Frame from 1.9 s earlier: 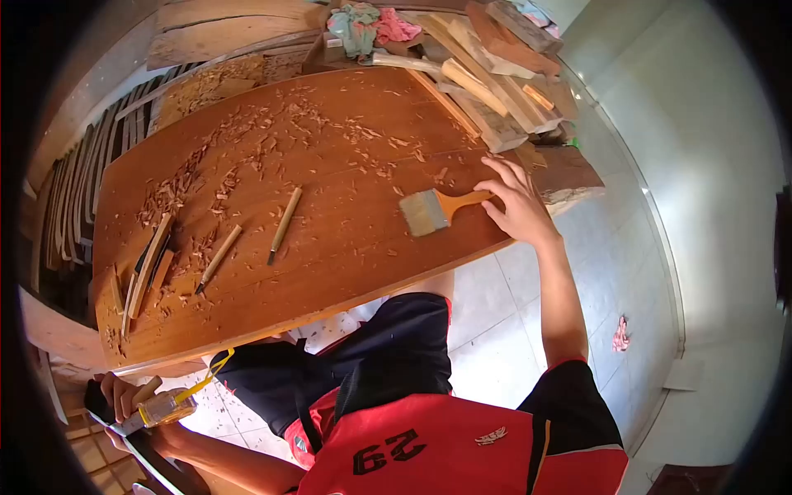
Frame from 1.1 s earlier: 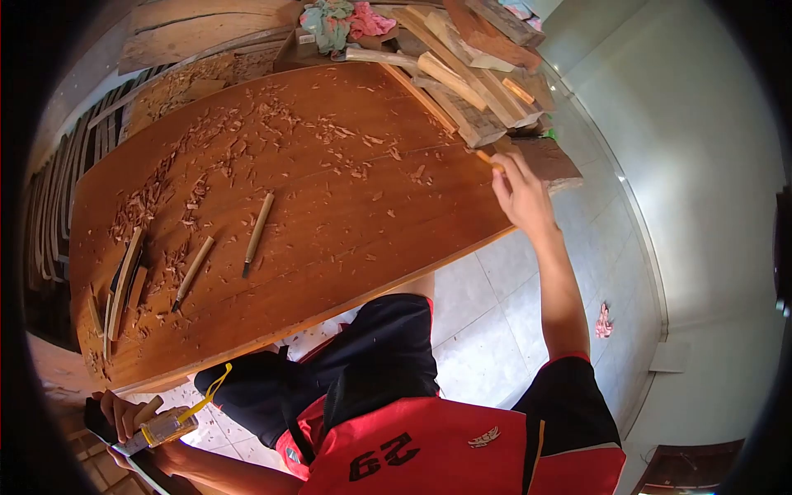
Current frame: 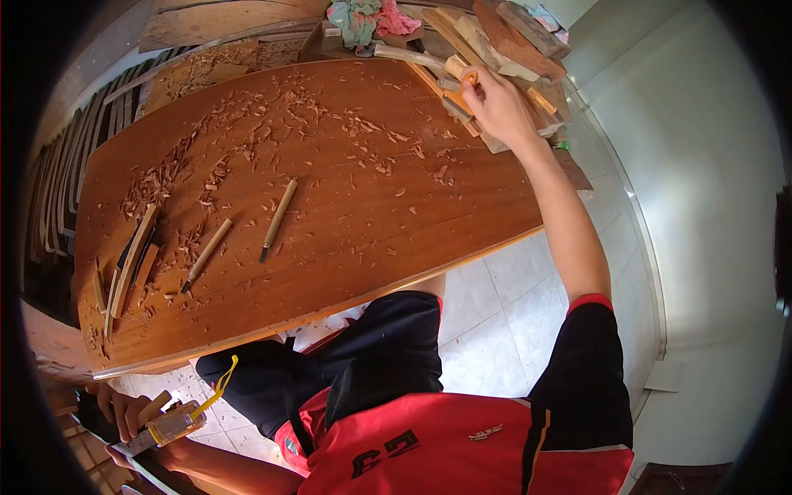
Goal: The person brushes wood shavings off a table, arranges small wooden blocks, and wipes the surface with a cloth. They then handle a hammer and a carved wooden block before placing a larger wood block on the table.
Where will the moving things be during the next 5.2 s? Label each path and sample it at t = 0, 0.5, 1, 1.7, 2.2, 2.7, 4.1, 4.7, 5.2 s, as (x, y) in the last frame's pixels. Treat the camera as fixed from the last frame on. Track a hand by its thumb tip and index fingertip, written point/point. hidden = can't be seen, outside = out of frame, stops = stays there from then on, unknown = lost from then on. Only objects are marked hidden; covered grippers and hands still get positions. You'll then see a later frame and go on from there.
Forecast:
orange-handled paintbrush: (460, 94) (444, 89) (458, 101) (466, 141) (422, 174) (554, 186) (493, 164) (512, 153) (579, 267)
bundle of tape measure, wood slat and small tools: (146, 436) (151, 413) (170, 371) (214, 340) (264, 340) (229, 369) (177, 388) (172, 373) (480, 164)
left hand: (117, 455)/(99, 404) (118, 427)/(99, 360) (106, 366)/(106, 288) (145, 329)/(168, 238) (199, 324)/(231, 225) (163, 354)/(180, 256) (120, 386)/(118, 304) (105, 363)/(110, 276) (492, 101)/(490, 114)
right hand: (463, 88)/(467, 82) (449, 72)/(452, 66) (463, 102)/(473, 106) (472, 152)/(473, 141) (417, 205)/(421, 182) (547, 188)/(551, 188) (479, 156)/(492, 164) (501, 149)/(510, 141) (586, 259)/(583, 258)

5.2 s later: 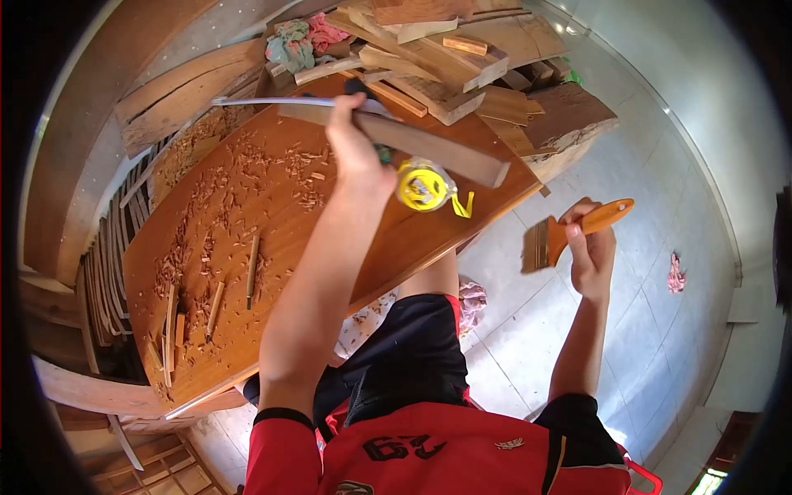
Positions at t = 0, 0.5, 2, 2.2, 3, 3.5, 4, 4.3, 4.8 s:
orange-handled paintbrush: (563, 235) (543, 226) (534, 229) (529, 224) (526, 216) (545, 204) (355, 110) (331, 123) (357, 142)
bundle of tape measure, wood slat and small tools: (402, 155) (452, 149) (488, 168) (484, 170) (468, 178) stops
left hand: (359, 92)/(375, 102) (430, 96)/(422, 97) (511, 189)/(476, 134) (509, 196)/(472, 137) (467, 172)/(448, 122) (181, 434)/(176, 335) (176, 463)/(158, 412) (155, 384)/(143, 346) (253, 284)/(239, 278)
right hand: (567, 224)/(569, 221) (541, 207)/(535, 212) (557, 202)/(535, 208) (549, 192)/(527, 203) (528, 186)/(520, 198) (558, 174)/(541, 181) (340, 112)/(360, 103) (318, 119)/(335, 117) (356, 132)/(362, 128)

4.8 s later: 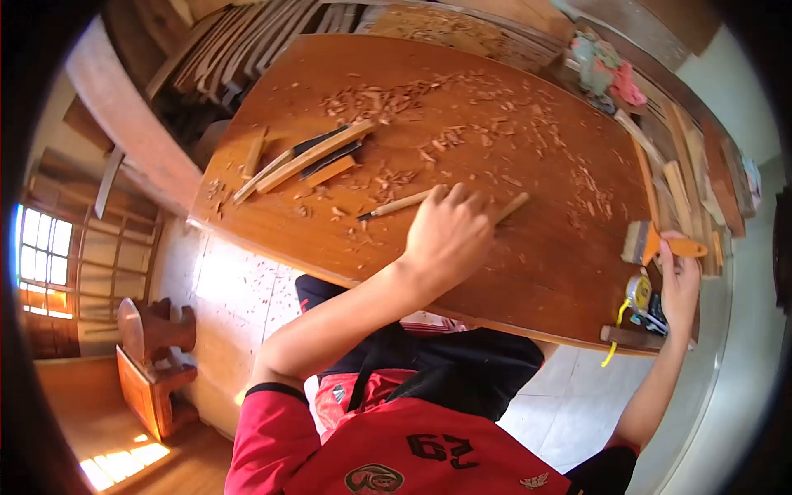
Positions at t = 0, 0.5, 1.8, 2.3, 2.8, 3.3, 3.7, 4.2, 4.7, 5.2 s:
orange-handled paintbrush: (656, 245) (660, 258) (655, 266) (651, 268) (644, 276) (644, 278) (649, 280) (647, 280) (642, 281) (652, 225)
wood-handled carving chisel: (505, 212) (420, 197) (343, 121) (265, 146) (268, 127) (261, 119) (250, 96) (260, 95) (181, 63) (222, 224)
wood-handled carving chisel: (398, 204) (425, 201) (329, 128) (257, 151) (269, 161) (277, 134) (267, 112) (271, 113) (170, 82) (200, 215)
bunch of wooden strips and sandpaper: (316, 156) (316, 156) (323, 112) (257, 172) (261, 157) (251, 177) (242, 155) (253, 128) (206, 114) (223, 212)
left hand: (486, 232)/(477, 210) (400, 207)/(391, 195) (327, 141)/(316, 128) (255, 157)/(246, 144) (271, 170)/(256, 120) (269, 161)/(251, 128) (261, 133)/(242, 108) (267, 127)/(257, 102) (208, 87)/(213, 71) (193, 200)/(207, 166)
right hand: (666, 244)/(664, 241) (672, 262)/(669, 255) (665, 268)/(663, 263) (661, 273)/(659, 268) (652, 276)/(651, 272) (653, 278)/(651, 270) (659, 280)/(657, 274) (657, 280)/(655, 275) (641, 272)/(646, 277) (648, 213)/(655, 223)

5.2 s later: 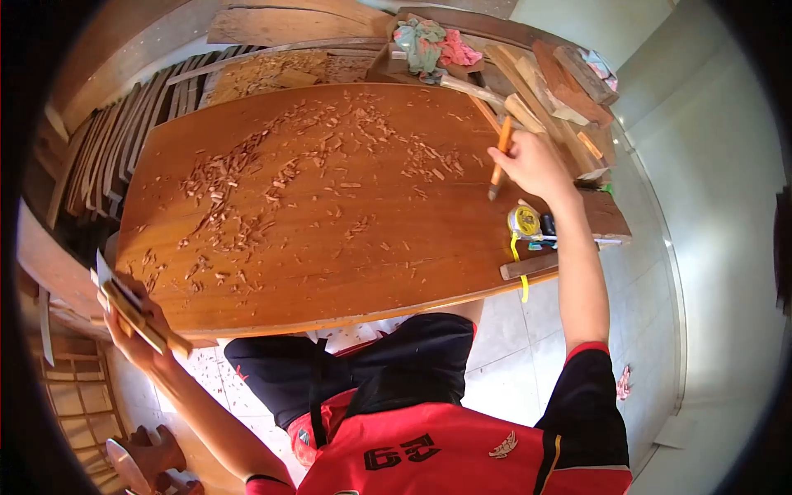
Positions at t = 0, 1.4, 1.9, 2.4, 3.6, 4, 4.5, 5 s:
orange-handled paintbrush: (500, 158) (485, 124) (461, 93) (453, 100) (466, 97) (425, 80) (440, 97) (468, 103)
wood-handled carving chisel: (139, 322) (205, 378) (209, 378) (213, 372) hidden hidden hidden hidden
wood-handled carving chisel: (121, 322) (150, 346) (146, 344) (145, 336) (166, 339) (168, 343) (163, 340) (162, 331)
bunch of wooden strips and sandpaper: (136, 312) (172, 344) (174, 345) (174, 336) (207, 341) (208, 344) (202, 341) (199, 335)
left hand: (111, 309)/(111, 277) (148, 351)/(141, 313) (150, 353)/(144, 316) (154, 347)/(149, 308) (191, 348)/(190, 297) (191, 349)/(192, 302) (187, 348)/(186, 302) (185, 342)/(182, 298)
right hand: (488, 150)/(503, 156) (484, 111)/(488, 117) (462, 97)/(464, 88) (459, 115)/(455, 101) (465, 97)/(470, 92) (430, 70)/(432, 71) (430, 94)/(436, 89) (453, 86)/(473, 95)

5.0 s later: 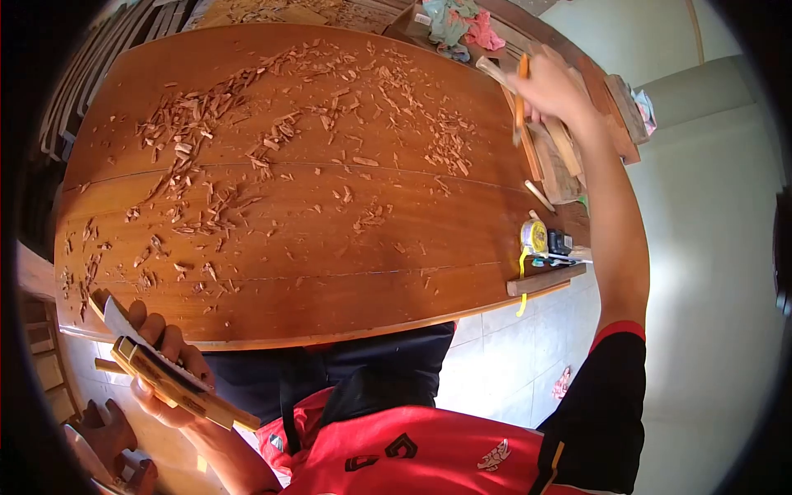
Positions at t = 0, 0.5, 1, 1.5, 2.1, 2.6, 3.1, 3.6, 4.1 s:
orange-handled paintbrush: (520, 101) (518, 97) (503, 160) (424, 43) (479, 89) (423, 10) (448, 27) (486, 87) (506, 119)
wood-handled carving chisel: (114, 366) (110, 376) (106, 376) (97, 379) (95, 376) (93, 398) (93, 396) (94, 410) (94, 430)
bunch of wooden strips and sandpaper: (163, 366) (161, 372) (159, 370) (139, 369) (135, 367) (133, 385) (131, 380) (125, 391) (123, 412)
left hand: (147, 383)/(132, 308) (145, 396)/(132, 309) (144, 390)/(128, 309) (130, 387)/(118, 311) (124, 378)/(114, 330) (121, 393)/(104, 339) (116, 385)/(100, 331) (108, 396)/(93, 347) (110, 421)/(90, 369)
right hand: (511, 79)/(526, 94) (522, 73)/(527, 91) (503, 124)/(512, 146) (424, 8)/(433, 29) (468, 55)/(486, 76) outside/(434, 4) (463, 9)/(458, 28) (484, 55)/(489, 75) (522, 90)/(522, 104)

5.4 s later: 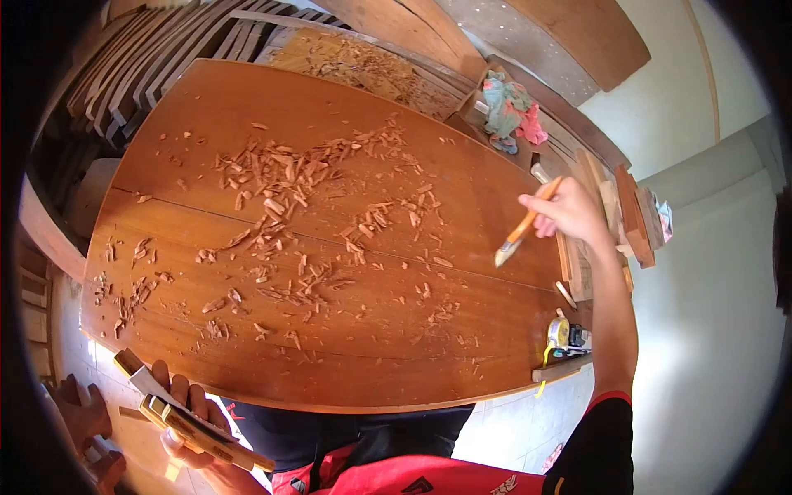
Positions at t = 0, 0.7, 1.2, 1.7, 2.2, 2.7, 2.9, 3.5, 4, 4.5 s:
orange-handled paintbrush: (523, 225) (552, 264) (514, 364) (438, 135) (497, 190) (503, 186) (508, 348) (421, 149) (453, 284) (470, 291)
wood-handled carving chisel: (134, 415) (145, 436) (161, 456) (126, 440) (137, 437) outside outside outside (174, 477) outside
bunch of wooden strips and sandpaper: (182, 415) (197, 434) (219, 451) (172, 437) (190, 436) (212, 489) (220, 486) (237, 492) (230, 467) (240, 492)
left hand: (176, 430)/(160, 356) (188, 453)/(166, 373) (209, 473)/(179, 386) (166, 454)/(141, 391) (182, 451)/(157, 372) outside/(163, 433) outside/(169, 427) outside/(191, 437) (233, 489)/(195, 420) outside/(194, 435)
right hand: (523, 197)/(537, 214) (568, 255)/(561, 246) (514, 352)/(518, 362) (436, 94)/(450, 123) (505, 156)/(510, 179) (524, 187)/(511, 175) (544, 350)/(538, 339) (435, 132)/(431, 132) (482, 283)/(470, 270) (502, 286)/(492, 273)

